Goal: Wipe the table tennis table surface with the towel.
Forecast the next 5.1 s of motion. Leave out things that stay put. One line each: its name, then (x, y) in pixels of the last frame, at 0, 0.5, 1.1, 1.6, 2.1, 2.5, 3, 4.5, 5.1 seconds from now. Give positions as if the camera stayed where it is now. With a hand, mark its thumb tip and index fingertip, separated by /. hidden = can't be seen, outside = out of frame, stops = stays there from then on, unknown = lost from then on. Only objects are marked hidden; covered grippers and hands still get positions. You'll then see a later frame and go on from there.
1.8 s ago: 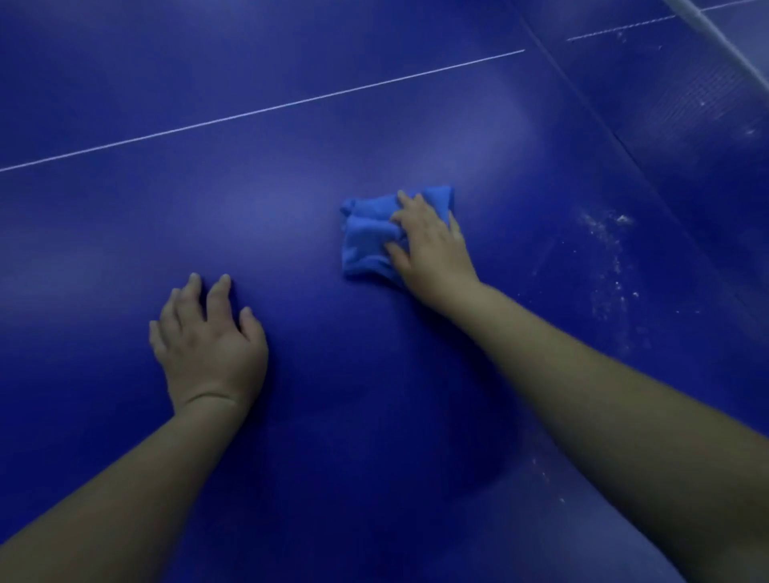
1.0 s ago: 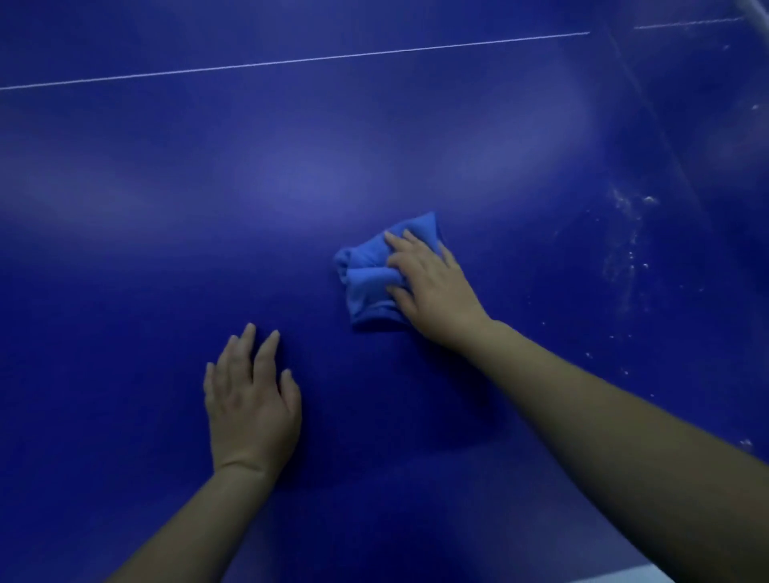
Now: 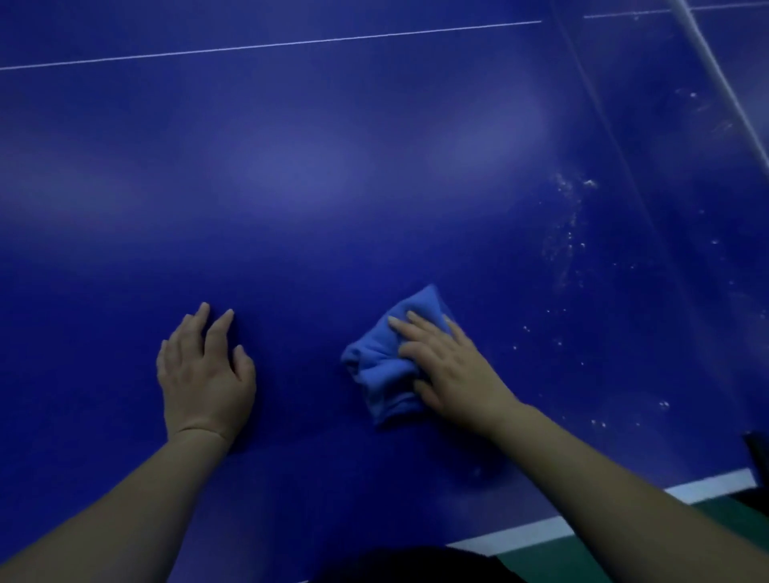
blue towel: (400, 355) (413, 407) (445, 451) (444, 436) (450, 307) (421, 424) (452, 373) (433, 411) (526, 477)
left hand: (235, 350)/(222, 317) (235, 394)/(223, 357) (235, 476)/(228, 435) (234, 484)/(229, 436) (235, 481)/(230, 437) (233, 487)/(229, 437) (233, 486)/(229, 439) (234, 487)/(229, 440) (232, 478)/(227, 435)
right hand: (415, 380)/(405, 358) (430, 441)/(419, 416) (445, 430)/(432, 403) (451, 399)/(449, 363) (490, 342)/(484, 334) (412, 469)/(424, 440) (434, 360)/(446, 346) (403, 400)/(417, 386) (500, 463)/(511, 446)

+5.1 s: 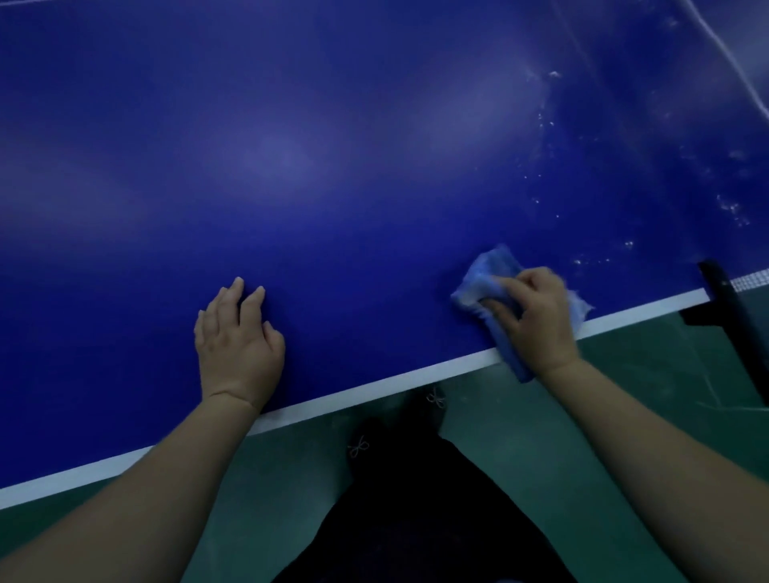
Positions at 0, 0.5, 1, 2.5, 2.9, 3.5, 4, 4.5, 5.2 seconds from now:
blue towel: (515, 308) (554, 301) (624, 234) (498, 207) (506, 201) (553, 175) (531, 156) (516, 134) (520, 103)
left hand: (261, 326)/(252, 294) (351, 292)/(335, 264) (381, 269)/(359, 248) (376, 276)/(353, 254) (377, 276)/(354, 253) (382, 270)/(352, 255) stops
right hand: (492, 301)/(501, 286) (524, 295)/(534, 282) (600, 220)/(610, 220) (478, 210)/(476, 198) (484, 205)/(484, 192) (525, 167)/(530, 158) (505, 147)/(507, 139) (490, 127)/(494, 117) (495, 88)/(503, 84)

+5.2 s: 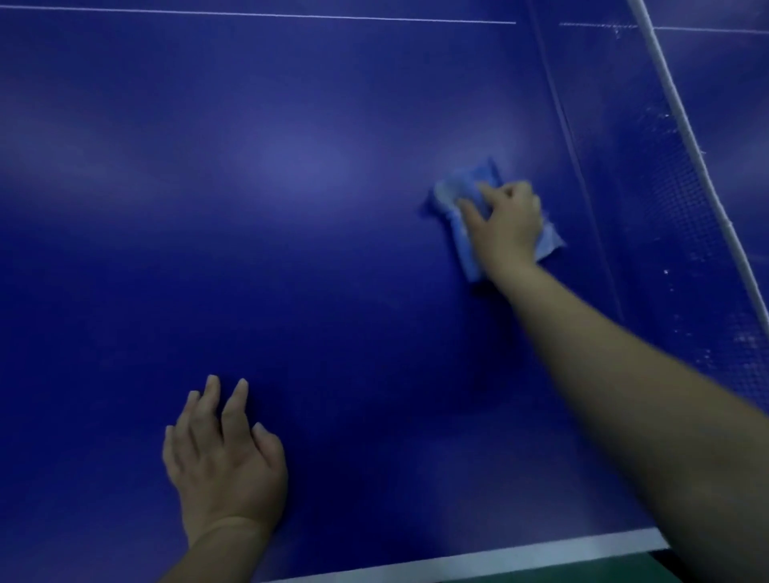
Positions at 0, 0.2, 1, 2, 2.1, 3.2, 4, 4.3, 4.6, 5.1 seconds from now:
blue towel: (491, 221) (438, 163) (372, 404) (274, 441) (224, 507) (283, 433) outside (105, 560) (405, 485) (360, 497)
left hand: (256, 426)/(234, 389) (254, 428)/(233, 390) (252, 430)/(233, 390) (2, 505)/outside (4, 505)/outside outside outside outside (7, 546)/outside (153, 502)/(137, 454)
right hand: (463, 200)/(477, 193) (406, 145)/(418, 136) (335, 415)/(333, 382) (232, 438)/(251, 411) (178, 510)/(189, 468) (241, 423)/(259, 397) outside (54, 581)/(56, 542) (369, 470)/(393, 440) (319, 491)/(333, 457)

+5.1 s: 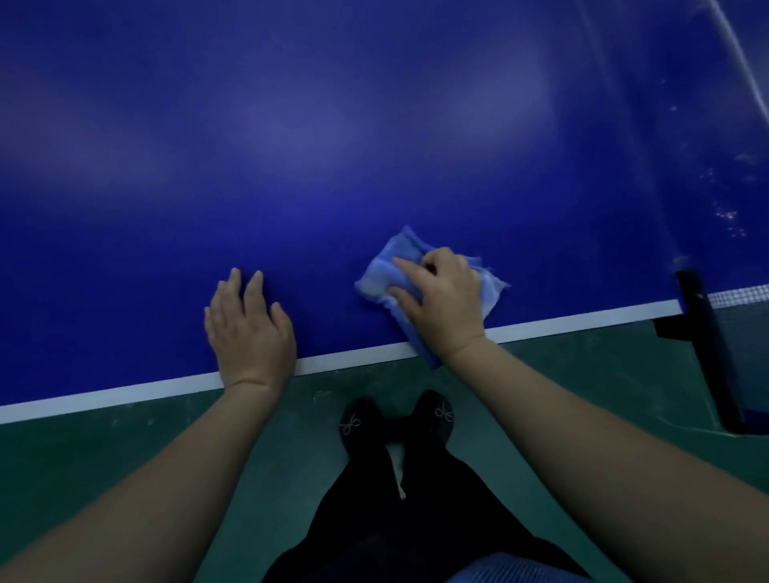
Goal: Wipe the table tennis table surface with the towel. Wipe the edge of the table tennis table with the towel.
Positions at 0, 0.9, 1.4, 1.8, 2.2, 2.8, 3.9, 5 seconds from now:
blue towel: (427, 290) (572, 261) (595, 319) (602, 443) outside outside outside outside
left hand: (271, 306)/(252, 277) (270, 306)/(250, 277) (273, 304)/(255, 276) (339, 308)/(335, 276) (449, 420)/(460, 394) outside outside outside
right hand: (395, 286)/(402, 265) (543, 241)/(555, 231) (571, 296)/(583, 301) (612, 418)/(619, 429) (702, 565)/(701, 567) outside outside outside

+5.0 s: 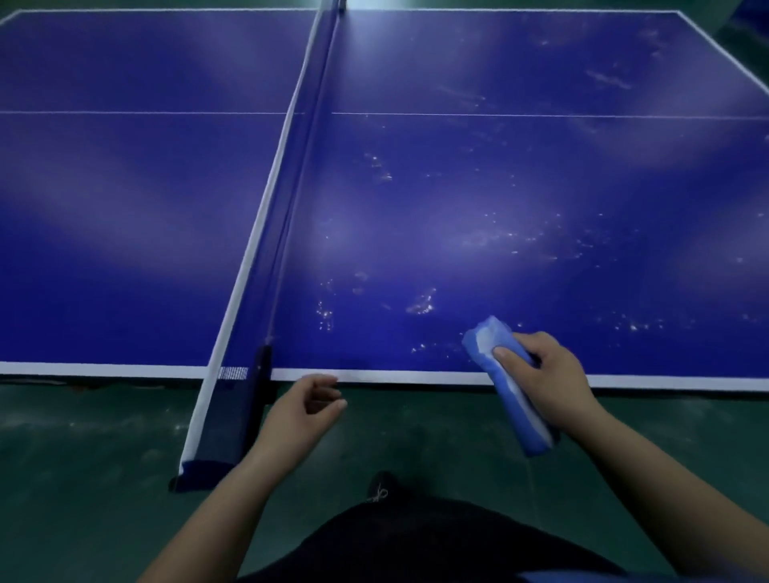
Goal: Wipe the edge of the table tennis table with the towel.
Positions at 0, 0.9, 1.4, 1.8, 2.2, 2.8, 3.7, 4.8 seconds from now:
blue towel: (509, 382) (347, 329) (309, 299) (298, 300) (303, 309) (315, 360) (360, 268) (395, 218)
left hand: (343, 404)/(337, 383) (289, 385)/(250, 366) (284, 387)/(246, 365) (278, 387)/(242, 363) (271, 390)/(242, 361) (258, 405)/(245, 365) (303, 315)/(281, 299) (306, 316)/(283, 302)
right hand: (496, 351)/(503, 361) (331, 343)/(323, 330) (287, 307)/(278, 294) (268, 304)/(265, 298) (278, 315)/(271, 306) (296, 376)/(284, 366) (340, 273)/(336, 265) (372, 215)/(374, 206)

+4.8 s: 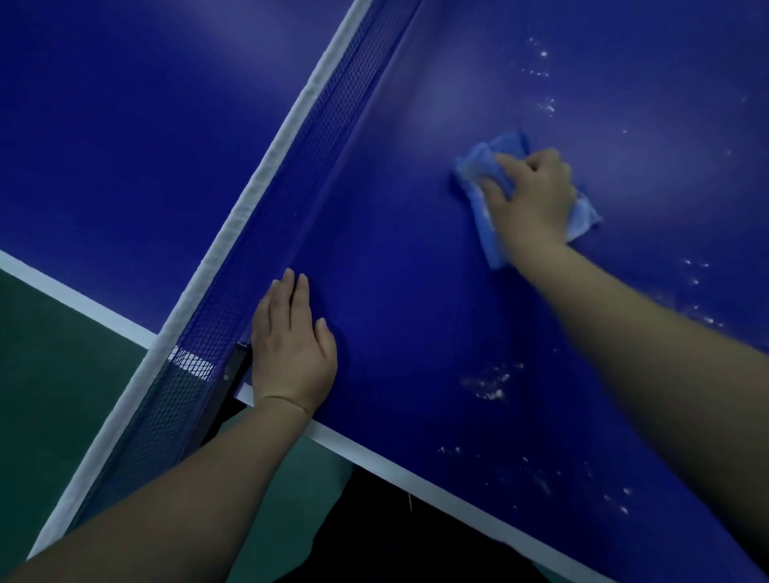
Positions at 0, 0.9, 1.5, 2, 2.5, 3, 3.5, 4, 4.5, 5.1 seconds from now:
blue towel: (520, 200) (536, 405) (603, 456) (596, 467) (590, 439) (619, 394) (655, 328) (692, 307) (677, 322) (624, 331)
right hand: (485, 180)/(496, 161) (500, 387)/(504, 366) (581, 422)/(601, 411) (572, 430)/(587, 417) (562, 409)/(577, 394) (593, 366)/(609, 350) (629, 297)/(644, 288) (673, 269)/(684, 267) (660, 286)/(676, 280) (596, 307)/(605, 291)

